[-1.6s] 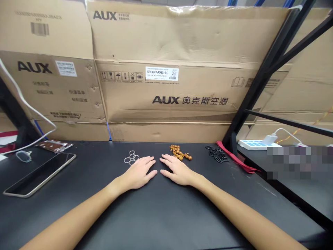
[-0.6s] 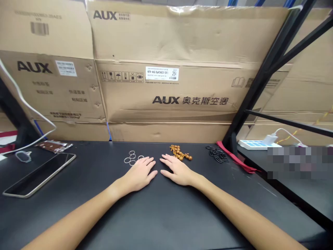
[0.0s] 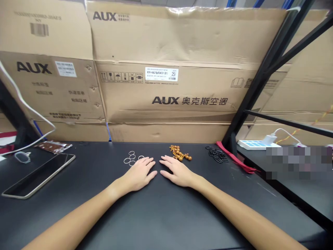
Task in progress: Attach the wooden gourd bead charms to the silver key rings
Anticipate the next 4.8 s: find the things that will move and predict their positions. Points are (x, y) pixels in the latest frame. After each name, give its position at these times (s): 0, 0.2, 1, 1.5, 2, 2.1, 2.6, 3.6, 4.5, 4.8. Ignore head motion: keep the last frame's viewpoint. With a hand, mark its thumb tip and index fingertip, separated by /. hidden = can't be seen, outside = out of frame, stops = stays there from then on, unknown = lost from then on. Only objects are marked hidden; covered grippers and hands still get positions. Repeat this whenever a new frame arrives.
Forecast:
silver key ring: (141, 158) (144, 159) (155, 165) (155, 168) (156, 168) stops
wooden gourd bead charm: (179, 158) (176, 159) (162, 166) (163, 167) (163, 167) (164, 168) (164, 168) (162, 168) stops
left hand: (156, 172)/(156, 163) (156, 172)/(156, 162) (156, 172)/(157, 166) (156, 170)/(153, 173) (156, 169)/(152, 173) (155, 168)/(153, 172) (156, 168)/(156, 171) (158, 174)/(157, 174) stops
right hand: (162, 173)/(159, 162) (167, 162)/(165, 161) (168, 165)/(163, 166) (167, 169)/(163, 167) (165, 170)/(162, 169) (162, 170)/(162, 170) (162, 169)/(163, 172) stops

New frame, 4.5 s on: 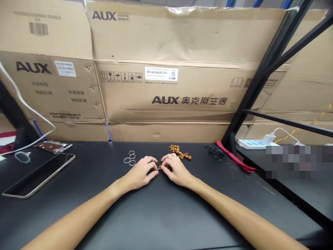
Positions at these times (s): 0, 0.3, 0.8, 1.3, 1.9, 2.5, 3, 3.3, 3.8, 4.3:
silver key ring: (158, 168) (158, 168) (158, 168) (159, 167) (158, 144) stops
wooden gourd bead charm: (161, 167) (161, 167) (161, 167) (161, 167) (163, 147) stops
left hand: (157, 171)/(157, 173) (157, 171)/(157, 174) (157, 171)/(157, 175) (157, 171)/(157, 174) (157, 171)/(155, 163) (157, 171)/(156, 163) (157, 171)/(156, 163) (157, 171)/(156, 163) (157, 172)/(157, 167) (158, 172)/(159, 166)
right hand: (162, 167)/(163, 170) (162, 166)/(163, 170) (163, 166)/(163, 170) (163, 165)/(163, 167) (162, 170)/(160, 162) unknown

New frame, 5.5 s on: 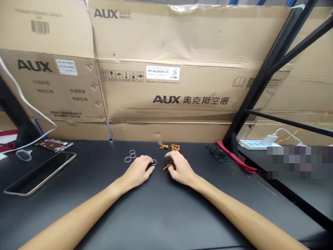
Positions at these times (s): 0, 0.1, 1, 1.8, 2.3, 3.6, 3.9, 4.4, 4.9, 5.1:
silver key ring: (153, 162) (154, 164) (156, 165) (154, 166) (158, 166) stops
wooden gourd bead charm: (169, 166) (169, 166) (166, 165) (163, 164) (163, 168) (166, 174) (166, 175) (166, 173) (161, 168) (161, 168)
left hand: (154, 166)/(156, 164) (154, 166)/(156, 165) (155, 166)/(155, 168) (154, 165)/(155, 168) (157, 164)/(157, 168) (159, 165)/(159, 170) (159, 165)/(158, 171) (158, 164)/(158, 169) (160, 171)/(158, 174) (159, 169)/(157, 173)
right hand: (173, 166)/(165, 159) (174, 166)/(166, 160) (169, 168)/(166, 168) (163, 165)/(163, 169) (162, 168)/(163, 171) (160, 169)/(164, 173) (159, 169)/(164, 174) (162, 168)/(163, 170) stops

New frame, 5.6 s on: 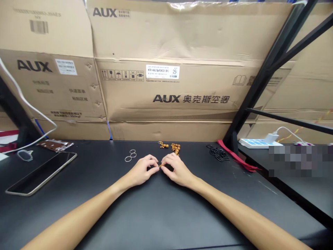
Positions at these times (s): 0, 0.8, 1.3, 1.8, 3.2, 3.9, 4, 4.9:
silver key ring: (159, 166) (159, 166) (159, 167) (159, 166) (159, 147) stops
wooden gourd bead charm: (161, 167) (161, 167) (161, 167) (167, 172) (159, 150) stops
left hand: (159, 168)/(158, 171) (160, 168)/(159, 172) (160, 168)/(158, 173) (160, 167)/(158, 171) (154, 166)/(154, 158) stops
right hand: (162, 167)/(163, 169) (163, 167)/(163, 168) (162, 168)/(162, 170) (164, 165)/(165, 169) (163, 170)/(161, 158) (162, 171)/(161, 158) (162, 171)/(161, 158) (168, 161)/(165, 155)

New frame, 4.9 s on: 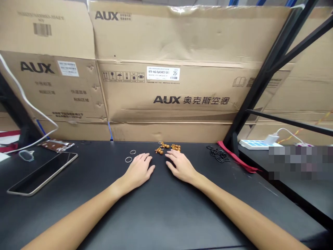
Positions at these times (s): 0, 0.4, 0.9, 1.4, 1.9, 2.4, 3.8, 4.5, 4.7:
wooden gourd bead charm: (172, 155) (170, 156) (169, 165) (166, 165) (166, 165) (166, 166) (166, 167) (164, 164) (162, 165)
left hand: (153, 166)/(152, 158) (152, 165)/(158, 162) (153, 165)/(157, 167) (153, 165)/(154, 169) (155, 163)/(155, 168) (157, 163)/(156, 169) (158, 164)/(158, 172) stops
right hand: (168, 162)/(165, 155) (176, 161)/(169, 154) (174, 167)/(164, 159) (166, 166)/(163, 164) (166, 166)/(163, 164) (166, 166)/(162, 166) (166, 168)/(165, 169) (165, 162)/(164, 164) (162, 164)/(161, 165)

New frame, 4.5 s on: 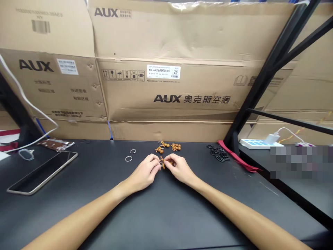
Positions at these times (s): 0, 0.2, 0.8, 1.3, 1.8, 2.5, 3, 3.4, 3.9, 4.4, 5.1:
wooden gourd bead charm: (164, 163) (163, 165) (161, 167) (162, 167) (164, 168) (166, 168) (165, 171) (165, 169) (166, 162) (161, 164) (164, 161)
left hand: (160, 165)/(161, 171) (159, 163)/(160, 171) (159, 161)/(157, 170) (159, 162)/(158, 170) (160, 163)/(159, 172) (160, 164)/(159, 171) (160, 167)/(160, 170) (158, 166)/(162, 166) (159, 169)/(162, 167) (156, 165)/(159, 168) (157, 171)/(158, 172)
right hand: (165, 161)/(164, 163) (163, 163)/(162, 164) (162, 166)/(160, 166) (162, 166)/(159, 165) (162, 167)/(159, 166) (163, 167)/(161, 166) (171, 160)/(168, 161) (164, 170)/(166, 171) (165, 161)/(166, 162) (162, 164)/(163, 166) (164, 160)/(164, 161)

